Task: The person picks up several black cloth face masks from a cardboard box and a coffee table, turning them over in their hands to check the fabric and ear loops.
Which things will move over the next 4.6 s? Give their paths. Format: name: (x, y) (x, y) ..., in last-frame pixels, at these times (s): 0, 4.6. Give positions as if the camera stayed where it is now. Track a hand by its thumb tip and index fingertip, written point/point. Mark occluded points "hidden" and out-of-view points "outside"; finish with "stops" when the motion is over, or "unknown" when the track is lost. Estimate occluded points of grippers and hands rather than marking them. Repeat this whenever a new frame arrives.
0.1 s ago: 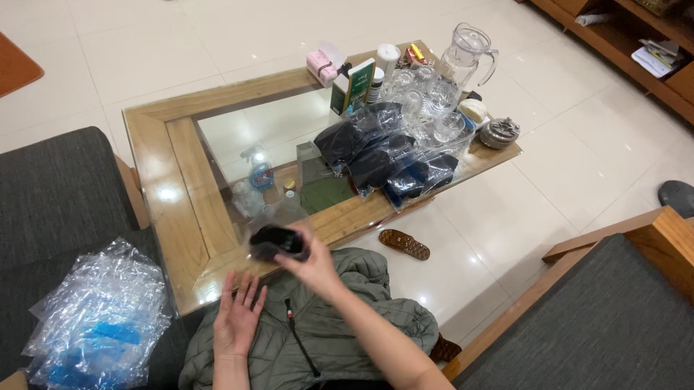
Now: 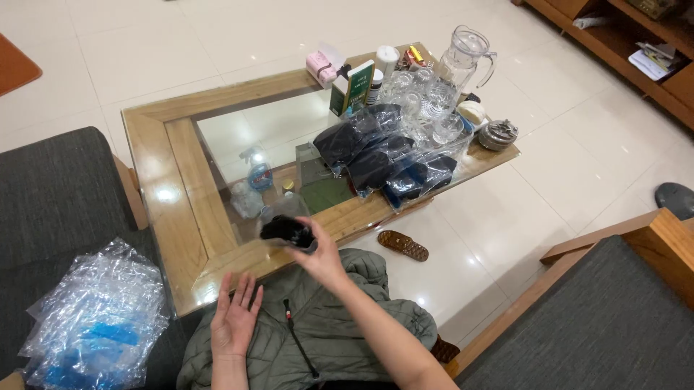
black masks in clear plastic bag: (287, 232) (352, 188)
left hand: (226, 294)/(230, 273) outside
right hand: (285, 250)/(293, 221) (324, 262)/(320, 245)

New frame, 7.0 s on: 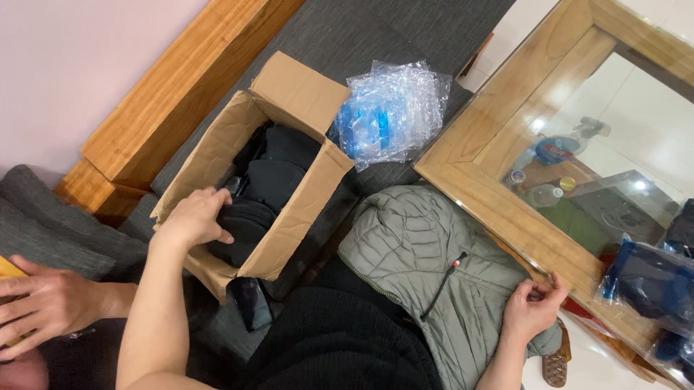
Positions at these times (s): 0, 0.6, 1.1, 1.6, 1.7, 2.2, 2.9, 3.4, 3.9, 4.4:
stack of black cloth masks: (243, 225) (389, 157) (551, 241) (545, 226) (544, 228) (519, 199) (480, 203) (476, 198) (470, 188) (469, 187)
black cloth face mask: hidden hidden hidden hidden hidden hidden hidden (504, 200) (534, 213) (535, 215)
left hand: (228, 245)/(227, 208) (380, 174)/(381, 143) (535, 243)/(577, 216) (527, 225)/(573, 209) (528, 227)/(574, 210) (495, 220)/(487, 202) (477, 216)/(477, 204) (475, 220)/(474, 202) (468, 206)/(470, 193) (467, 207)/(471, 196)
right hand: (532, 286)/(552, 275) (541, 285)/(560, 277) (532, 244)/(558, 236) (519, 228)/(544, 218) (523, 228)/(548, 217) (517, 218)/(540, 212) (494, 233)/(535, 220) (499, 228)/(503, 225) (534, 233)/(536, 235) (537, 235)/(561, 237)

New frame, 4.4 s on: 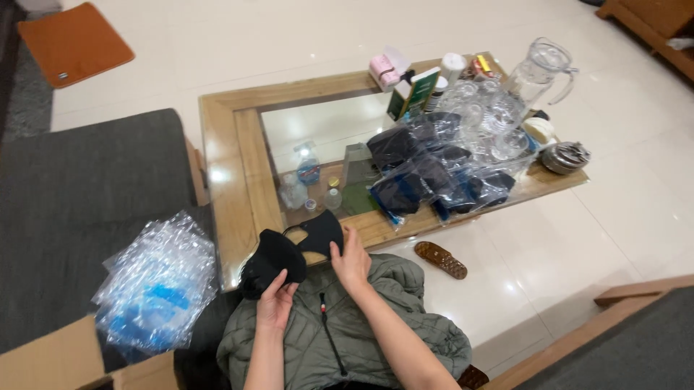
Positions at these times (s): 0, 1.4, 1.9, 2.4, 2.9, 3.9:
black cloth face mask: hidden hidden hidden hidden (286, 248) (317, 232)
right hand: (332, 243)/(344, 228) (300, 269)/(304, 244) (300, 274)/(301, 246) (300, 268)/(304, 266) (306, 260)/(302, 257) (331, 248)/(335, 231)

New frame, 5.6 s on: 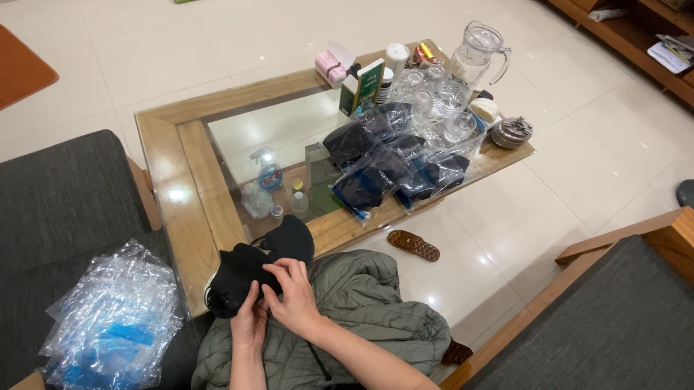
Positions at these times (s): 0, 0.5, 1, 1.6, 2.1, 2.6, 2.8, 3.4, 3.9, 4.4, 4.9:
black cloth face mask: hidden hidden hidden (256, 267) (285, 237) stops
right hand: (266, 284)/(265, 267) (271, 282)/(271, 256) (270, 279)/(274, 274) (272, 264)/(269, 261) (300, 245)/(302, 243) (301, 248)/(306, 229) (301, 247)/(303, 235) (300, 249)/(304, 233) (290, 254)/(289, 238) (275, 280)/(275, 254) (275, 284)/(274, 261)

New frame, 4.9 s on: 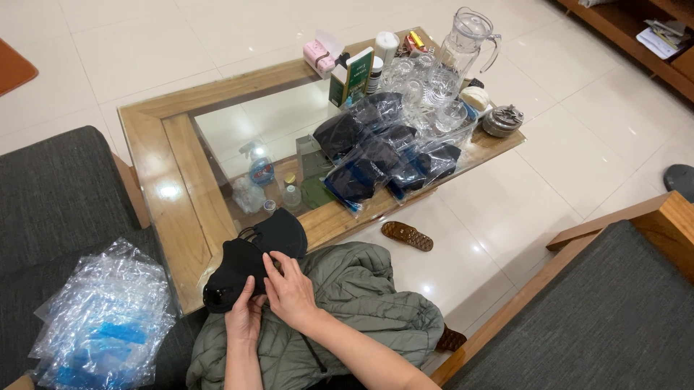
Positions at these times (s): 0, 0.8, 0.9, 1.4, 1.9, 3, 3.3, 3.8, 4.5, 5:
black cloth face mask: hidden hidden hidden (245, 264) (268, 233) (272, 236) (273, 235) (274, 235) (267, 233) (267, 233)
left hand: (253, 279)/(244, 272) (254, 274)/(247, 276) (254, 272)/(248, 277) (256, 277)/(247, 273) (239, 280)/(232, 277) (246, 279)/(240, 279) (245, 277)/(239, 276) (246, 278)/(241, 278) (258, 277)/(250, 272) (264, 277)/(253, 270)
right hand: (267, 278)/(265, 254) (266, 279)/(262, 256) (265, 279)/(262, 257) (267, 274)/(265, 272) (288, 247)/(291, 246) (292, 250)/(288, 238) (293, 251)/(287, 238) (295, 251)/(288, 238) (270, 253)/(262, 241) (257, 258)/(255, 254)

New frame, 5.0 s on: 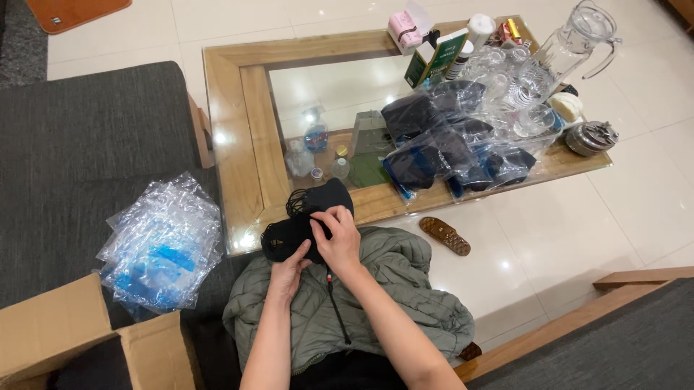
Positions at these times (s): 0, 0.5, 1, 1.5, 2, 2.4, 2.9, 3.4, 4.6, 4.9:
stack of black cloth masks: (291, 238) (287, 236) (275, 231) (283, 230) (286, 230) (290, 232) (290, 234) (283, 235) (275, 235) (276, 233)
black cloth face mask: hidden (302, 224) (326, 201) (327, 204) (327, 203) (327, 204) (333, 198) (333, 198) hidden hidden
black cloth face mask: hidden hidden hidden hidden hidden hidden hidden (298, 223) (330, 204) (329, 203)
left hand: (311, 240)/(301, 231) (306, 238)/(295, 231) (289, 236)/(280, 232) (296, 238)/(289, 233) (299, 237)/(290, 230) (302, 239)/(295, 231) (307, 240)/(299, 234) (304, 238)/(296, 235) (287, 242)/(280, 233) (289, 241)/(284, 234)
right hand: (313, 220)/(312, 216) (319, 236)/(314, 233) (344, 214)/(345, 212) (340, 219)/(348, 204) (337, 221)/(343, 207) (337, 220)/(341, 208) (307, 213)/(306, 198) (305, 228)/(305, 224) (346, 213)/(347, 213) (344, 214)/(345, 211)

